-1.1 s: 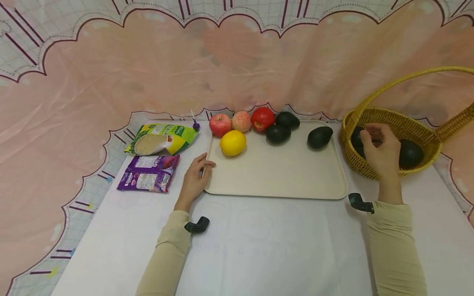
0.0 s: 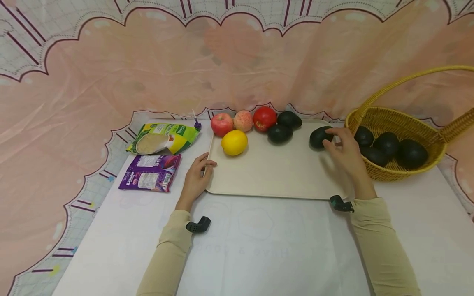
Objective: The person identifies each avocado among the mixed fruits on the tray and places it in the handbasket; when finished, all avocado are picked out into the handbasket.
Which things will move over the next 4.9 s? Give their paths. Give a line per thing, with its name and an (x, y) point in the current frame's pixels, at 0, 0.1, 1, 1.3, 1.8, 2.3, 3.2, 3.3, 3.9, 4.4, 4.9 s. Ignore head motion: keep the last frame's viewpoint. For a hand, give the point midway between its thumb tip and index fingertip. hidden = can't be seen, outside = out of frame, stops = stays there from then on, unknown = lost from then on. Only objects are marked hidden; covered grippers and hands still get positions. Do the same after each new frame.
dark green avocado: (321, 137) (321, 137) (308, 141) (311, 143) (309, 145) (315, 143) (335, 141) (338, 141) (360, 143) (379, 145) (389, 147)
right hand: (320, 136) (318, 136) (300, 149) (304, 149) (306, 145) (311, 143) (331, 141) (334, 141) (356, 144) (375, 142) (389, 140)

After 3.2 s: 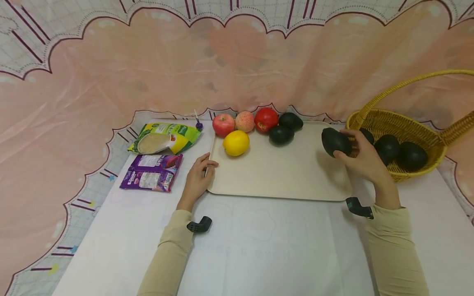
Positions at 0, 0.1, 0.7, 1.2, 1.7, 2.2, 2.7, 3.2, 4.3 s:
dark green avocado: (336, 142) (340, 143) (361, 145) (380, 146) (390, 149) (406, 154) (403, 154) (396, 155) (389, 157)
right hand: (332, 142) (335, 142) (357, 145) (376, 143) (390, 142) (403, 147) (401, 147) (392, 150) (388, 145)

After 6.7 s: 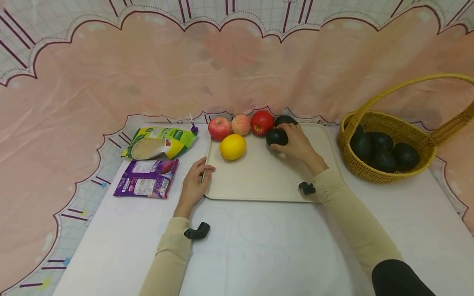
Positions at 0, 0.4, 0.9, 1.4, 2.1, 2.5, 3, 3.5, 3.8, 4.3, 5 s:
dark green avocado: (277, 137) (285, 138) (301, 140) (326, 143) (360, 147) (369, 150) (375, 154) (382, 158) (380, 159) stops
right hand: (270, 137) (278, 136) (294, 135) (320, 137) (354, 142) (366, 146) (372, 149) (368, 154) (365, 155) stops

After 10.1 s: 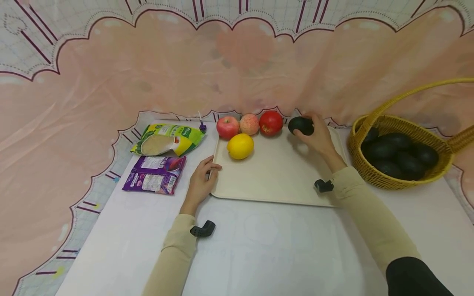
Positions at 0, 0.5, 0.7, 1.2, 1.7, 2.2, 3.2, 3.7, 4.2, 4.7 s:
dark green avocado: (301, 127) (310, 127) (315, 128) (326, 134) (341, 138) (364, 144) (403, 153) (412, 159) (407, 157) (403, 156)
right hand: (294, 124) (302, 123) (306, 124) (320, 128) (337, 134) (361, 139) (396, 145) (405, 150) stops

